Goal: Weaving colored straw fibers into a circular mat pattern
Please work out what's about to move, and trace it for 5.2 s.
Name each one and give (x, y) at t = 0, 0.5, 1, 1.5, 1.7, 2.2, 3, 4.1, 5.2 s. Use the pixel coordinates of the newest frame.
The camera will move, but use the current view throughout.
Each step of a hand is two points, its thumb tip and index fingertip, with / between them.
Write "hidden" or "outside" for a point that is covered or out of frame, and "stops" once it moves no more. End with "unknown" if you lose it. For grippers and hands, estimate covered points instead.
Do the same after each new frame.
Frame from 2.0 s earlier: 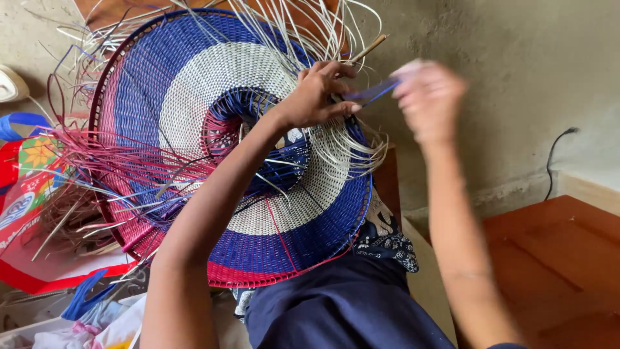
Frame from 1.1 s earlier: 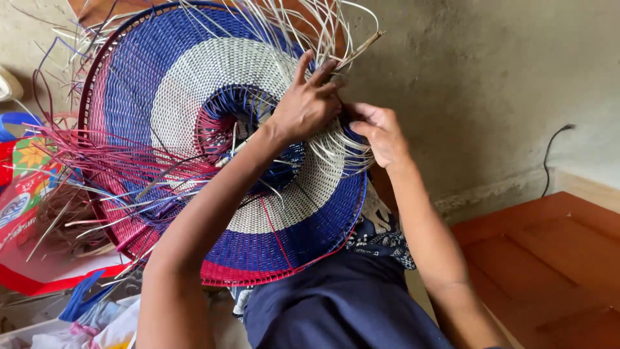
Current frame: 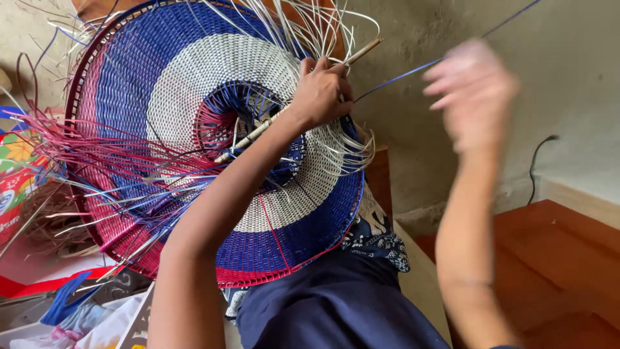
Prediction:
circular woven straw mat: (228, 136) (231, 136) (229, 132) (224, 125) (228, 127) (229, 132) (228, 135) (231, 138) (244, 140)
blue straw strand: (417, 71) (425, 69) (433, 68) (442, 66) (462, 45) hidden hidden (302, 132) (327, 114)
left hand: (351, 104)/(349, 101) (345, 99)/(344, 99) (343, 109)/(341, 105) (350, 101)/(346, 93) (357, 99)/(353, 91) (346, 91)/(346, 89) (344, 114)/(336, 114) (223, 179)/(214, 178) (310, 126)/(300, 124)
right hand: (461, 69)/(450, 71) (353, 119)/(344, 108) (349, 116)/(344, 109) (550, 18)/(518, 17) (437, 70)/(430, 65) (352, 115)/(346, 112) (348, 117)/(342, 107) (349, 114)/(350, 99) (361, 109)/(355, 100)

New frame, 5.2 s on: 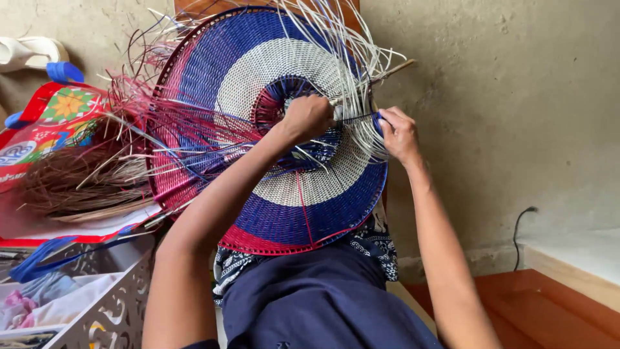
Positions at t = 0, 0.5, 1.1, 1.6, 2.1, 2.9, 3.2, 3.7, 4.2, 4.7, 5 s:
circular woven straw mat: (279, 127) (278, 125) (272, 124) (265, 122) (263, 122) (263, 121) (262, 123) (260, 122) (256, 121) (253, 123) (253, 126)
blue straw strand: (351, 119) (355, 113) (352, 118) (339, 115) (342, 114) (330, 114) (329, 115) (321, 116) (339, 105) (325, 108) (325, 111)
left hand: (335, 127)/(327, 125) (342, 126)/(337, 127) (333, 149)/(327, 149) (314, 124)/(309, 123) (319, 121)/(313, 120) (282, 134)/(277, 137) (289, 125)/(279, 129) (284, 128)/(276, 132) (281, 133)/(274, 138) (239, 138)/(235, 135) (234, 143)/(230, 141)
right hand: (379, 119)/(376, 112) (378, 113)/(374, 105) (372, 114)/(368, 106) (366, 112)/(364, 103) (367, 114)/(365, 102) (366, 112)/(364, 102) (366, 112)/(364, 102) (332, 125)/(335, 125) (291, 122)/(288, 117) (275, 128)/(274, 122) (269, 133)/(268, 126)

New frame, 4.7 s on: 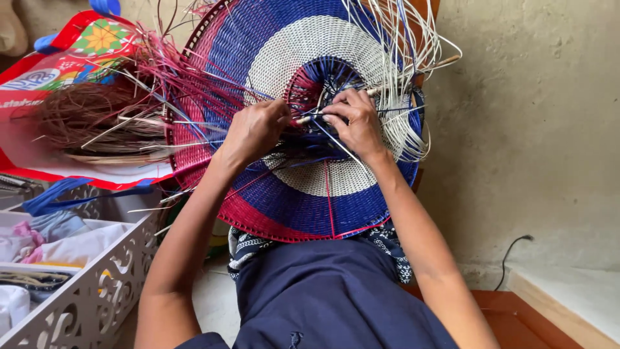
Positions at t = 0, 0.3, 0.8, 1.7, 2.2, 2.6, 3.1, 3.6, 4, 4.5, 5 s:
left hand: (289, 122)/(285, 118) (280, 125)/(276, 123) (158, 92)/(161, 98) (295, 117)/(299, 110) (299, 124)/(304, 116) (293, 122)/(292, 119) (298, 120)/(298, 116) (298, 121)/(297, 126) (288, 123)/(285, 121) (289, 122)/(289, 119) (287, 115)/(282, 118)
right hand: (325, 118)/(325, 112) (318, 122)/(320, 115) (318, 114)/(318, 107) (308, 152)/(299, 139) (313, 157)/(306, 143) (303, 150)/(303, 137) (304, 139)/(303, 134) (298, 127)/(297, 122) (300, 131)/(300, 131) (303, 137)/(306, 137) (311, 129)/(305, 125)

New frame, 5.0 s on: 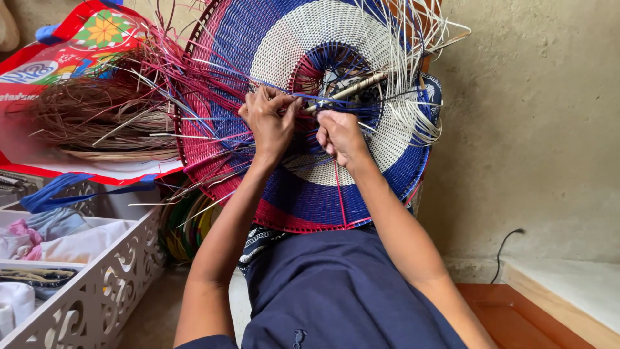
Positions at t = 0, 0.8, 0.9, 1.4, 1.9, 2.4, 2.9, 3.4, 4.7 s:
left hand: (299, 100)/(294, 103) (308, 100)/(303, 99) (308, 101)/(304, 100) (309, 108)/(306, 102) (311, 114)/(312, 108) (314, 110)/(313, 107) (316, 116)/(314, 107) (318, 117)/(324, 103) (338, 89)/(341, 83)
right hand: (320, 116)/(313, 113) (322, 114)/(316, 109) (318, 114)/(312, 112) (323, 115)/(318, 118) (396, 158)/(390, 160) (413, 130)/(407, 134) (391, 164)/(388, 169) (401, 175)/(398, 173) (357, 100)/(355, 101)

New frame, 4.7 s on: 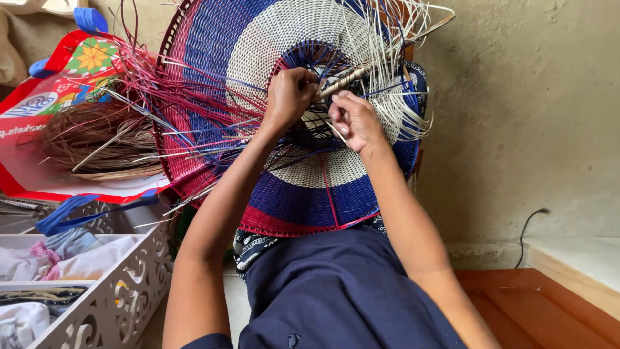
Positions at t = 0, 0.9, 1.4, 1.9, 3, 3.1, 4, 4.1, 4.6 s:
left hand: (316, 86)/(318, 80) (321, 93)/(325, 97) (320, 94)/(320, 92) (300, 118)/(290, 104) (297, 117)/(287, 115) (296, 115)/(289, 115) (297, 122)/(293, 119) stops
right hand: (334, 96)/(333, 97) (333, 96)/(327, 104) (325, 109)/(327, 112) (334, 127)/(337, 126) (286, 158)/(288, 159) (280, 160)/(283, 159) (266, 178)/(271, 180) (277, 161)/(280, 164) (352, 101)/(349, 99)

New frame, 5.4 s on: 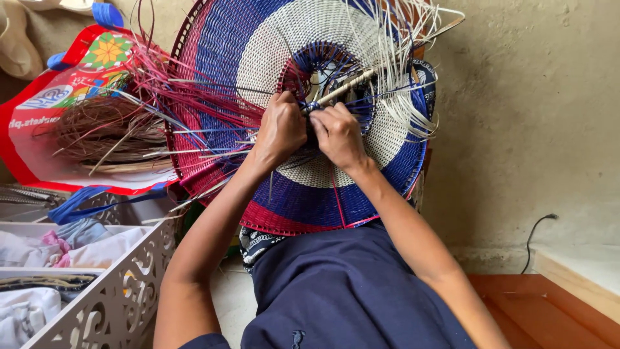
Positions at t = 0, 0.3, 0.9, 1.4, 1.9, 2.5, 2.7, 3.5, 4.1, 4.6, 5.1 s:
circular woven straw mat: (301, 97) (299, 96) (298, 96) (299, 96) (300, 94) (299, 94) (299, 94) (295, 96) (290, 97) (283, 97) (308, 94)
left hand: (302, 122)/(294, 124) (304, 127)/(296, 126) (293, 127)/(289, 135) (307, 114)/(299, 108) (302, 116)/(299, 101) (302, 117)/(291, 105) (302, 118)/(291, 108) (290, 116)/(290, 119) (298, 165)/(297, 176) (291, 128)/(291, 129) (309, 105)/(308, 104)
right hand: (312, 119)/(309, 117) (310, 117)/(307, 110) (308, 121)/(304, 120) (280, 162)/(284, 165) (319, 125)/(314, 123) (310, 118)/(303, 116) (308, 115)/(304, 116) (320, 112)/(320, 115) (331, 112)/(323, 105) (306, 132)/(308, 137) (344, 119)/(345, 121)

